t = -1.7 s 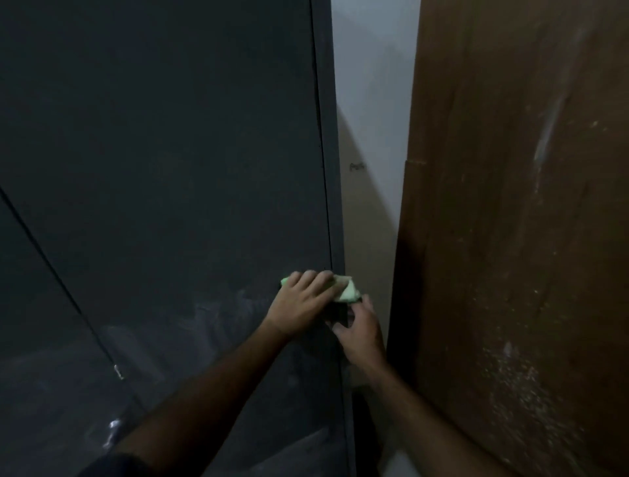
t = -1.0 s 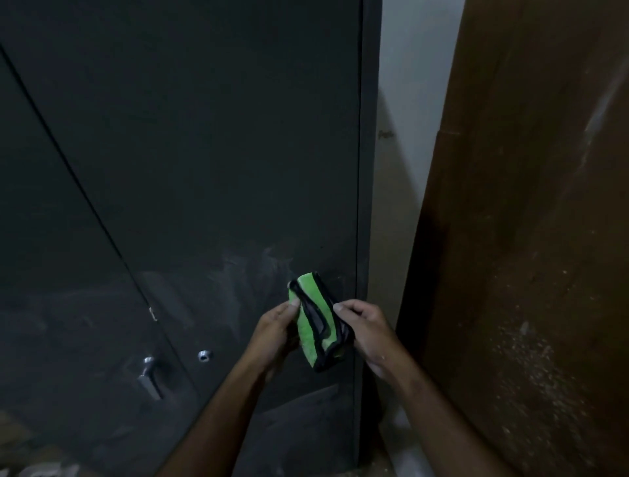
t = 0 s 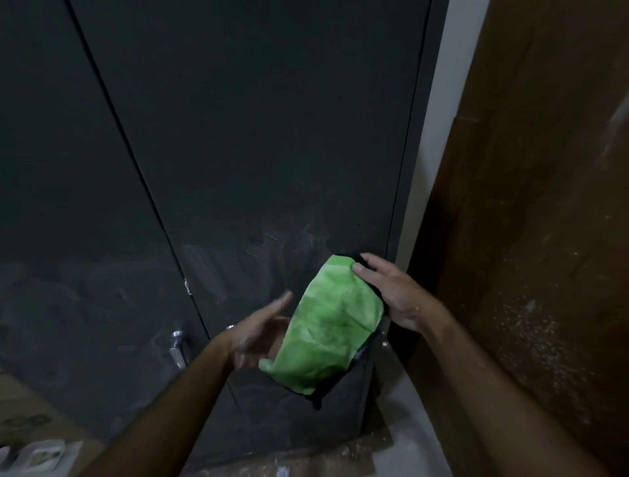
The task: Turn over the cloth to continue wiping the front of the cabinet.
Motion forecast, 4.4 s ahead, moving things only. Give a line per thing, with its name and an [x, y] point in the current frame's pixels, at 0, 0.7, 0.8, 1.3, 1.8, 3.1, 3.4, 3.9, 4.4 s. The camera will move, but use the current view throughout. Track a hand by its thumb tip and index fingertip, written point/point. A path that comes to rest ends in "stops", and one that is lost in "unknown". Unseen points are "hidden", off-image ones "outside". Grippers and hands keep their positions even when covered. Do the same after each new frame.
green cloth with black trim: [327, 328] [309, 359] [316, 363] [348, 326] [366, 318] [377, 279] [359, 207] [267, 219] [231, 272]
left hand: [295, 289]/[319, 324] [300, 353]/[298, 321] [301, 348]/[303, 333] [343, 289]/[345, 298] [359, 301]/[356, 285] [315, 252]/[312, 240] [235, 242]/[234, 223] [187, 249]/[188, 205] [142, 261]/[136, 221]
right hand: [353, 266]/[343, 263] [315, 372]/[322, 332] [332, 353]/[334, 334] [370, 308]/[351, 309] [386, 294]/[378, 294] [374, 270]/[383, 270] [350, 226]/[363, 205] [271, 237]/[271, 214] [241, 274]/[231, 274]

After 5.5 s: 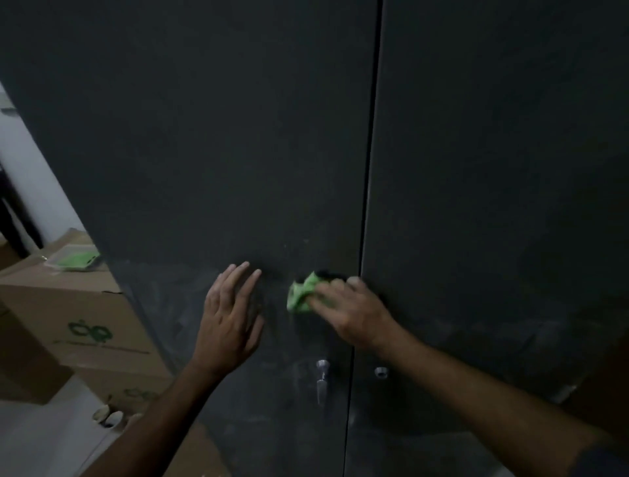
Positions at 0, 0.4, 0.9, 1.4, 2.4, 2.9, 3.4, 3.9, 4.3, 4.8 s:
green cloth with black trim: [309, 293] [277, 299] [259, 319] [219, 279] [163, 312] [121, 300] [110, 251] [141, 299] [163, 327] [221, 330]
left hand: [260, 308]/[252, 270] [225, 318]/[208, 282] [220, 323]/[207, 287] [195, 327]/[181, 295] [132, 331]/[128, 299] [109, 328]/[104, 288] [108, 332]/[103, 296] [122, 321]/[120, 296] [124, 330]/[125, 301] [179, 347]/[171, 319]
right hand: [321, 299]/[308, 293] [289, 302]/[278, 298] [267, 321]/[261, 320] [237, 289]/[215, 280] [171, 322]/[159, 314] [125, 307]/[126, 302] [115, 268]/[108, 257] [145, 317]/[135, 306] [167, 340]/[157, 331] [230, 338]/[221, 329]

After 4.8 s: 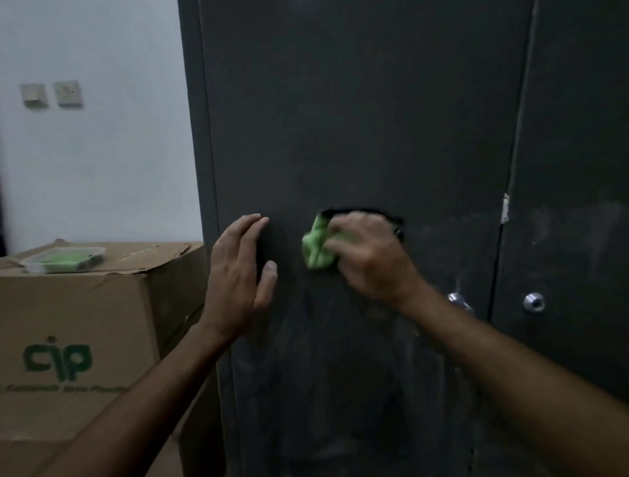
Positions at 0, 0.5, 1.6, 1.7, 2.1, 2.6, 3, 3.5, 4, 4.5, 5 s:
green cloth with black trim: [329, 239] [394, 225] [457, 222] [393, 245] [300, 262] [228, 316] [240, 354] [289, 299] [323, 336] [362, 380] [388, 351]
left hand: [272, 261]/[264, 220] [303, 274]/[287, 226] [314, 306]/[297, 253] [306, 304]/[290, 254] [252, 313]/[237, 279] [186, 312]/[182, 284] [192, 327]/[193, 303] [264, 412]/[260, 375] [286, 415]/[282, 380] stops
right hand: [342, 248]/[328, 239] [409, 248]/[390, 220] [477, 247]/[457, 219] [413, 270]/[393, 245] [316, 287]/[304, 262] [252, 328]/[229, 308] [259, 365]/[239, 346] [310, 318]/[294, 295] [342, 355]/[325, 333] [378, 384]/[363, 376] [410, 363]/[391, 342]

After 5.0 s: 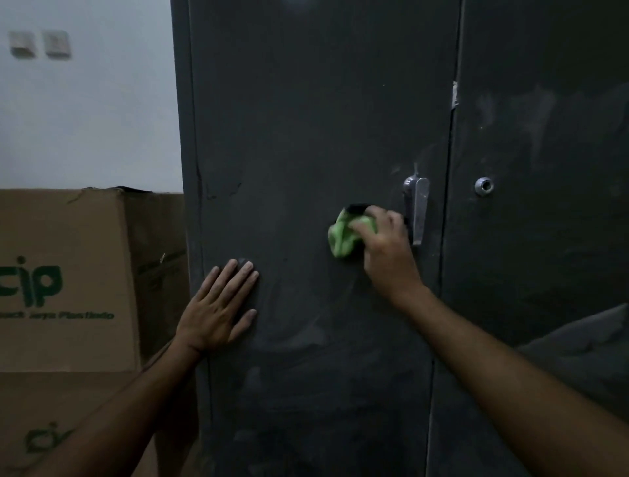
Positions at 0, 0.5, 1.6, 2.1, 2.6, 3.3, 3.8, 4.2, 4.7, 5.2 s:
green cloth with black trim: [352, 231] [395, 261] [420, 271] [429, 213] [425, 223] [394, 256] [386, 241] [369, 305] [339, 282] [414, 142]
right hand: [372, 238]/[356, 225] [412, 275]/[398, 260] [430, 289]/[423, 268] [406, 214]/[417, 220] [425, 201]/[410, 214] [408, 277]/[396, 244] [403, 256]/[398, 223] [377, 322]/[376, 286] [346, 301]/[347, 262] [424, 144]/[423, 120]

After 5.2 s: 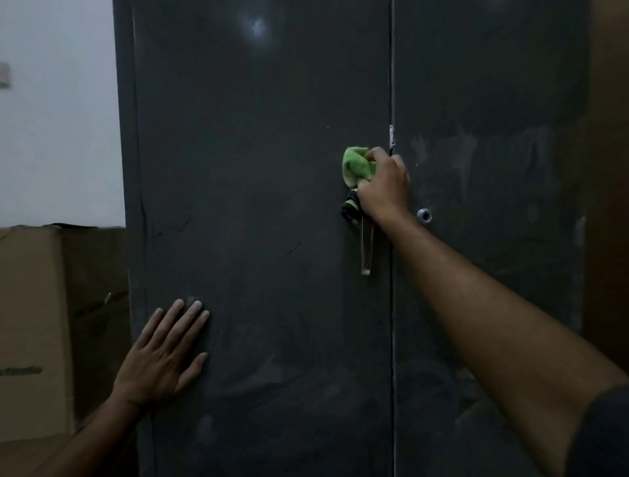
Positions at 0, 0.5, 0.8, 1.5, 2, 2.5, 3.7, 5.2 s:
green cloth with black trim: [359, 177] [387, 243] [353, 172] [391, 187] [384, 191] [389, 197] [445, 176] [542, 185]
left hand: [204, 350]/[199, 305] [202, 351]/[201, 305] [201, 351]/[199, 305] [206, 346]/[202, 303] [259, 328]/[254, 295] [362, 281]/[370, 243] [364, 284]/[367, 244] [367, 283]/[366, 243]
right hand: [368, 180]/[366, 158] [397, 260]/[379, 239] [358, 179]/[352, 160] [406, 206]/[395, 184] [387, 210]/[387, 186] [398, 214]/[391, 197] [451, 195]/[449, 173] [533, 202]/[550, 185]

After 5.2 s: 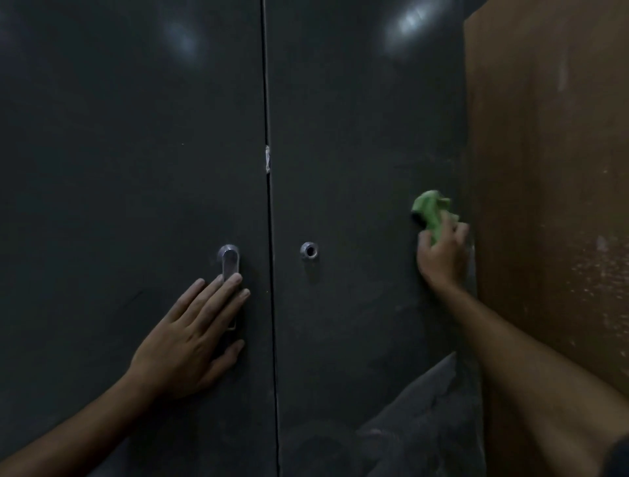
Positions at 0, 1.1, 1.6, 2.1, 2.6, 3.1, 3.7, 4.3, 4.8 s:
green cloth with black trim: [432, 214] [361, 252] [389, 276] [446, 249] [436, 254] [332, 244] [341, 256] [361, 286] [356, 322]
right hand: [425, 232]/[440, 214] [354, 273]/[361, 264] [384, 295]/[389, 284] [441, 267]/[451, 255] [431, 274]/[433, 271] [340, 262]/[337, 244] [339, 281]/[340, 259] [354, 307]/[359, 296] [359, 344]/[360, 321]

